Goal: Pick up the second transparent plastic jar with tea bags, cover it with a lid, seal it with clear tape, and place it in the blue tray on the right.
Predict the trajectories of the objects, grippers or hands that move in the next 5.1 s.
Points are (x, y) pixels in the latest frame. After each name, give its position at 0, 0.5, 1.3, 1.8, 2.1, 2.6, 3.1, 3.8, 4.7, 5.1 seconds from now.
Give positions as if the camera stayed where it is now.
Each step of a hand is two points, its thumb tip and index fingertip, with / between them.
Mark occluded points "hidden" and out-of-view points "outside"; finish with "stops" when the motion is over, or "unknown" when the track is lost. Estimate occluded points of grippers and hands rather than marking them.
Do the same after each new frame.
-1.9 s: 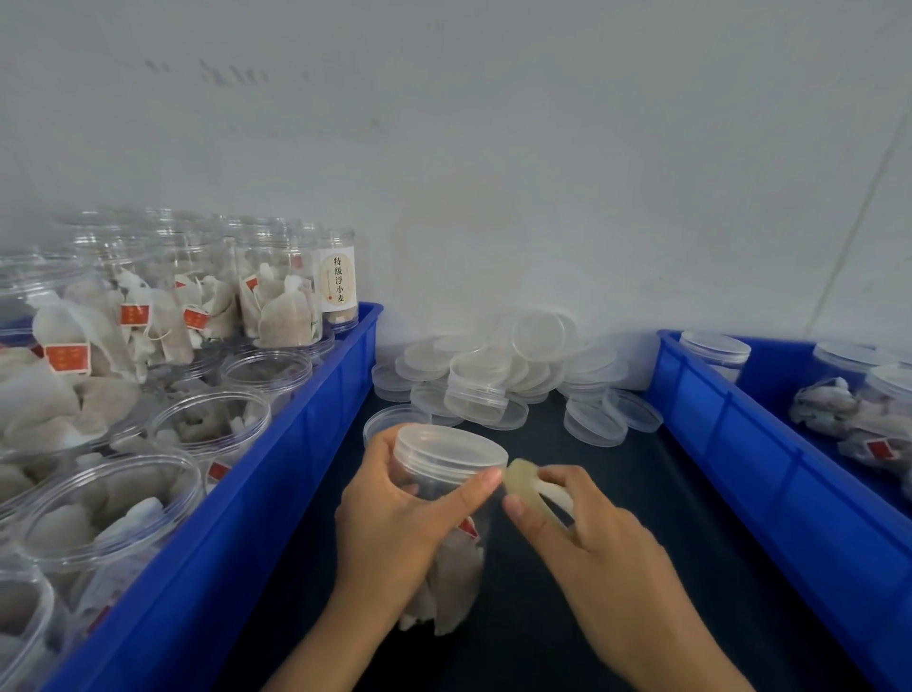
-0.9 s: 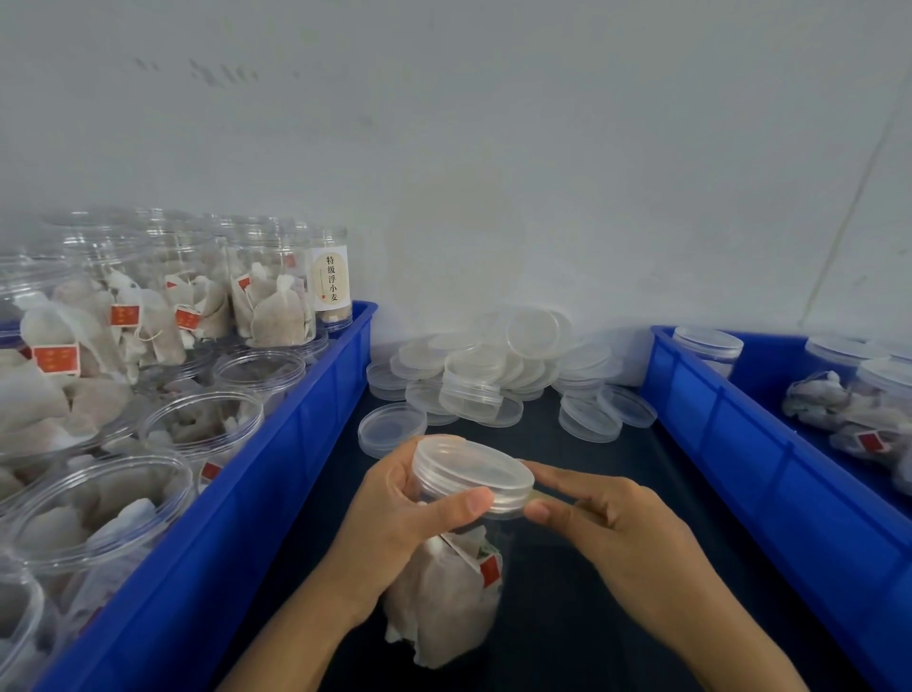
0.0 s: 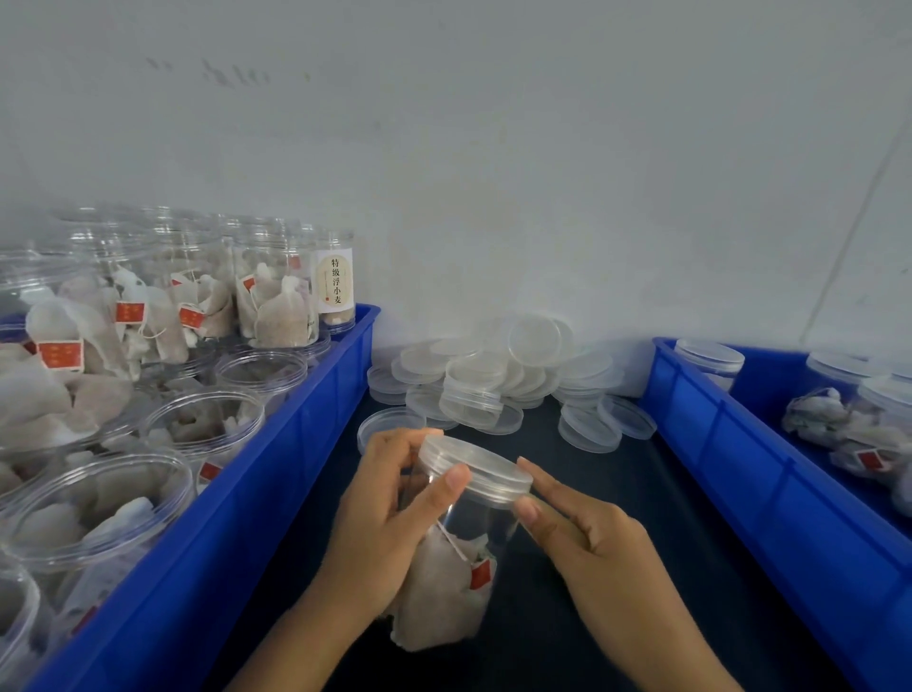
clear plastic jar of tea bags with lid: (456, 545) (443, 535) (447, 543) (456, 555) (462, 536) (452, 539) (454, 539) (458, 555) (444, 549) (455, 563)
roll of clear tape: (545, 514) (525, 509) (560, 512) (566, 528) (561, 527) (554, 525) (548, 523) (555, 506) (545, 503) (561, 499)
left hand: (470, 462)/(455, 440) (498, 498)/(440, 429) (492, 533)/(460, 438) (482, 552)/(457, 446) (455, 454)/(454, 400) (512, 510)/(437, 406) (508, 517)/(459, 428) (491, 551)/(458, 449) (496, 541)/(442, 409) (498, 551)/(466, 431)
right hand: (515, 495)/(507, 446) (507, 499)/(503, 429) (534, 492)/(534, 497) (518, 510)/(500, 465) (514, 497)/(507, 454) (531, 498)/(495, 458) (525, 503)/(557, 555) (521, 506)/(544, 531) (519, 504)/(538, 522) (543, 520)/(553, 521)

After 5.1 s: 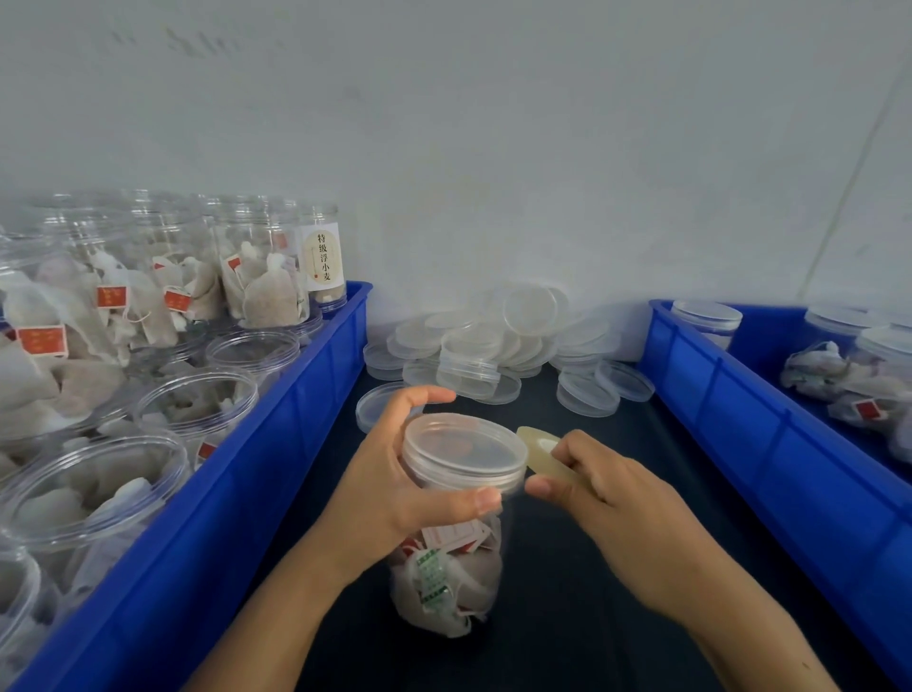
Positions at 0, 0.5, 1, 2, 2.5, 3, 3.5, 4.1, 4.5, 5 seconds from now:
clear plastic jar of tea bags with lid: (453, 526) (453, 527) (458, 529) (483, 520) (489, 520) (486, 515) (509, 537) (501, 532) (487, 515) (472, 492)
roll of clear tape: (556, 459) (552, 471) (555, 467) (599, 466) (590, 449) (569, 432) (580, 400) (592, 440) (588, 484) (575, 502)
left hand: (495, 512)/(460, 399) (491, 522)/(476, 410) (549, 492)/(500, 414) (559, 480)/(516, 400) (561, 489)/(518, 395) (554, 475)/(513, 399) (587, 511)/(551, 401) (574, 505)/(540, 403) (560, 512)/(525, 390) (501, 442)/(449, 380)
right hand: (537, 479)/(549, 482) (518, 476)/(539, 483) (531, 467)/(539, 484) (550, 445)/(563, 477) (551, 429)/(561, 448) (545, 424)/(553, 453) (568, 397)/(573, 425) (563, 435)/(582, 467) (541, 468)/(545, 484) (533, 455)/(527, 447)

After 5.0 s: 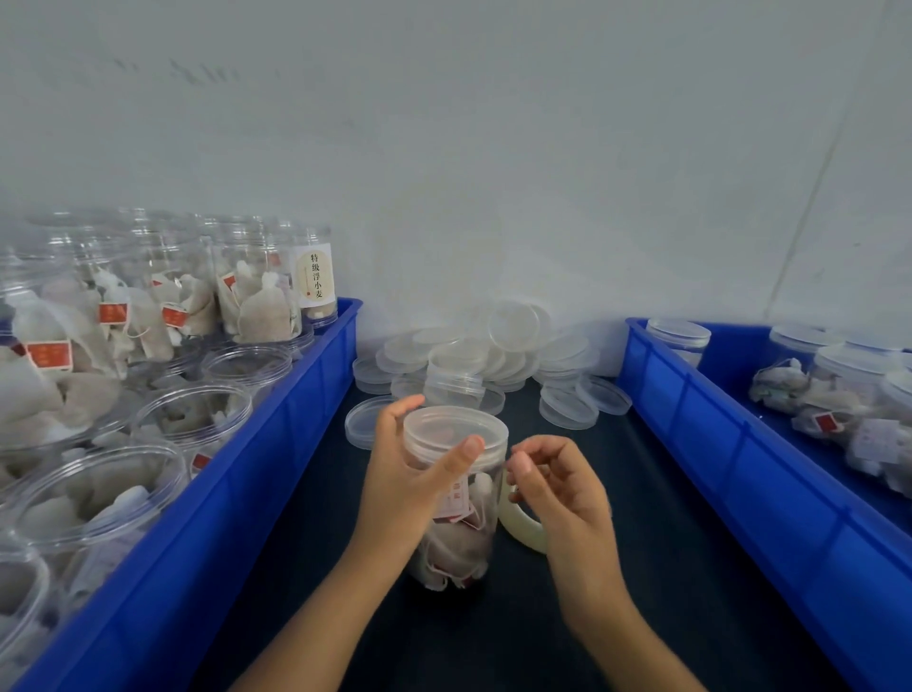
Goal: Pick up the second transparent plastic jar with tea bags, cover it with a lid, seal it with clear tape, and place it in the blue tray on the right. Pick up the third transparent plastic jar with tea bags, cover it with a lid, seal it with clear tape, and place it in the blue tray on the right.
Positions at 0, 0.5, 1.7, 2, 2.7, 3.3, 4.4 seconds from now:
clear plastic jar of tea bags with lid: (455, 498) (453, 501) (453, 504) (465, 493) (712, 293) (733, 365) (711, 369)
left hand: (481, 450)/(434, 394) (480, 450)/(444, 404) (477, 455)/(460, 407) (501, 500)/(461, 387) (753, 243)/(665, 233) (771, 350)/(714, 336) (638, 372)/(626, 360)
right hand: (510, 463)/(506, 456) (492, 462)/(495, 461) (488, 472)/(503, 464) (508, 464)/(503, 448) (761, 219)/(730, 240) (757, 323)/(737, 342) (631, 342)/(635, 329)

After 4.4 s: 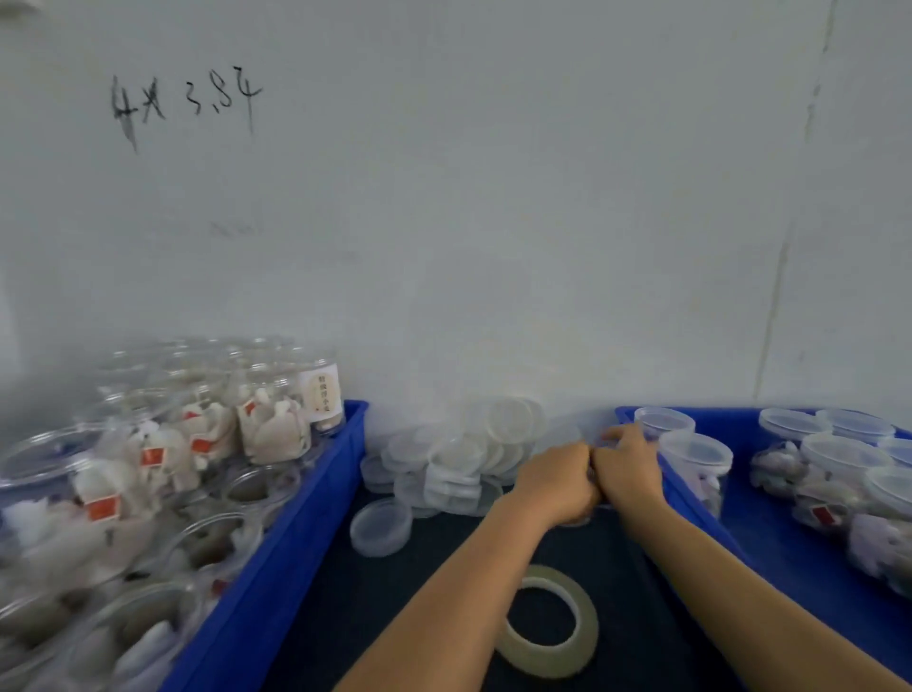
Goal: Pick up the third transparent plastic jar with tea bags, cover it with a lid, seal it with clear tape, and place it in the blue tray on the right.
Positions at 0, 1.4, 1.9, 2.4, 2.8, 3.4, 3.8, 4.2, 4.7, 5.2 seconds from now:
clear plastic jar of tea bags: (78, 511) (46, 507) (322, 460) (454, 582) (439, 586) (423, 581) (412, 578) (409, 576) (423, 578) (433, 573)
translucent round plastic lid: hidden hidden (438, 487) (438, 487) (438, 487) (438, 487) (445, 489) (453, 490) (463, 492) (501, 583)
left hand: (602, 488)/(595, 473) (115, 495)/(13, 483) (368, 466)/(276, 401) (475, 592)/(426, 526) (476, 622)/(419, 533) (463, 617)/(391, 521) (457, 610)/(381, 528) (454, 610)/(376, 530) (460, 615)/(394, 519) (462, 639)/(405, 519)
right hand: (599, 454)/(605, 437) (93, 485)/(96, 472) (350, 469)/(378, 414) (456, 605)/(475, 552) (454, 633)/(463, 568) (455, 498)/(480, 485) unknown

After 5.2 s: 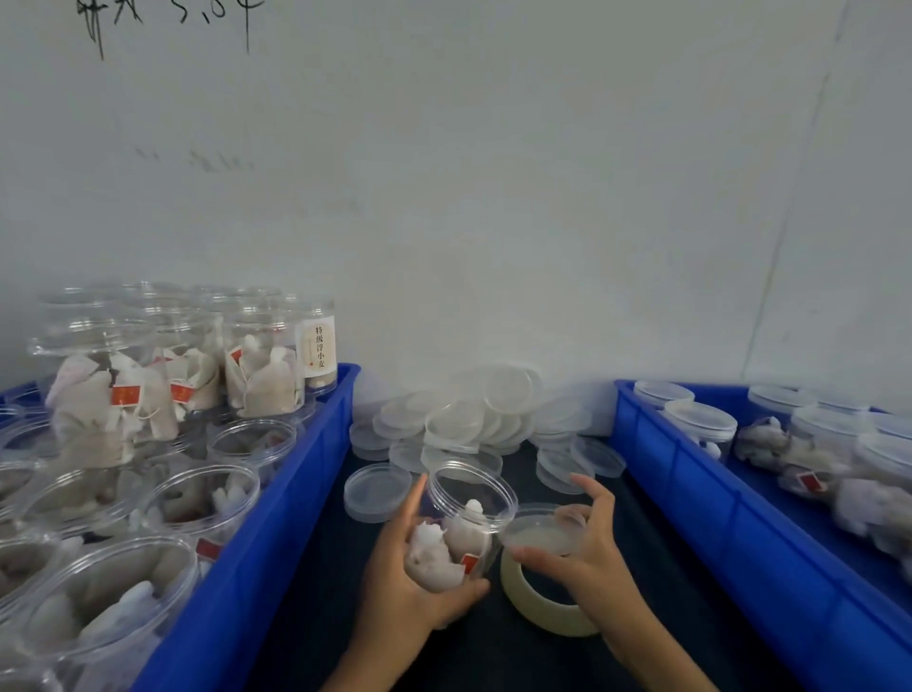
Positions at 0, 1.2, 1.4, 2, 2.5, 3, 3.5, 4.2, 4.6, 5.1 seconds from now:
clear plastic jar of tea bags: (459, 528) (469, 545) (475, 548) (468, 547) (483, 556) (479, 557) (474, 557) (477, 554) (483, 547) (494, 543)
translucent round plastic lid: (543, 534) (532, 533) (535, 538) (528, 539) (534, 542) (543, 546) (533, 544) (542, 539) (548, 532) (517, 519)
left hand: (492, 596)/(427, 473) (489, 620)/(440, 508) (492, 616)/(437, 491) (446, 531)/(444, 502) (448, 507)/(482, 558) (464, 535)/(456, 509) (459, 524)/(485, 534) (462, 530)/(448, 504) (475, 532)/(448, 498) (516, 618)/(459, 492)
right hand: (501, 554)/(563, 472) (521, 527)/(530, 487) (531, 531)/(530, 491) (511, 557)/(524, 486) (515, 574)/(507, 490) (535, 508)/(519, 485) (524, 541)/(513, 470) (536, 531)/(520, 473) (545, 515)/(521, 474) (483, 554)/(519, 455)

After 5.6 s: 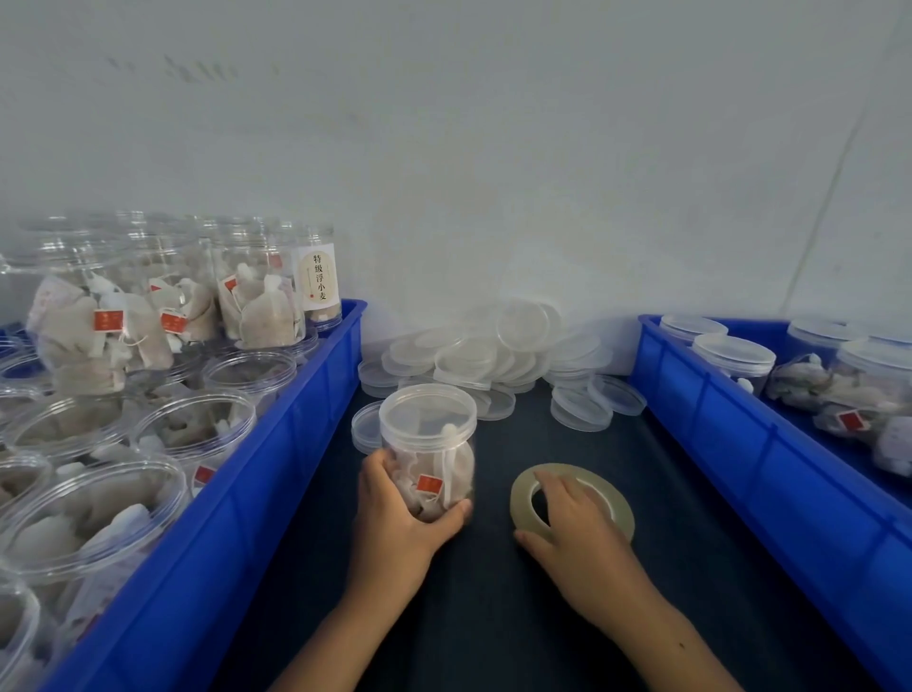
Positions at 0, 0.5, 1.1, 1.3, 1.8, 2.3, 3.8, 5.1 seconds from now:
roll of clear tape: (571, 509) (555, 485) (534, 490) (539, 499) (542, 510) (523, 489) (557, 457) (566, 455)
clear plastic jar of tea bags: (429, 455) (427, 455) (427, 455) (427, 455) (427, 455) (427, 455) (427, 455) (486, 510)
translucent round plastic lid: (428, 414) (425, 412) (425, 412) (425, 412) (425, 412) (425, 412) (425, 412) (487, 435)
left hand: (471, 509)/(405, 452) (462, 465)/(405, 405) (511, 525)/(509, 496) (500, 516)/(506, 506) (493, 520)/(496, 517) (496, 537)/(502, 516) (442, 446)/(370, 392) (520, 482)/(469, 404)
right hand: (509, 521)/(529, 465) (522, 498)/(544, 500) (504, 494)/(505, 491) (504, 503)/(504, 499) (500, 517)/(502, 512) (504, 494)/(501, 494) (520, 474)/(531, 506) (528, 454)/(532, 503)

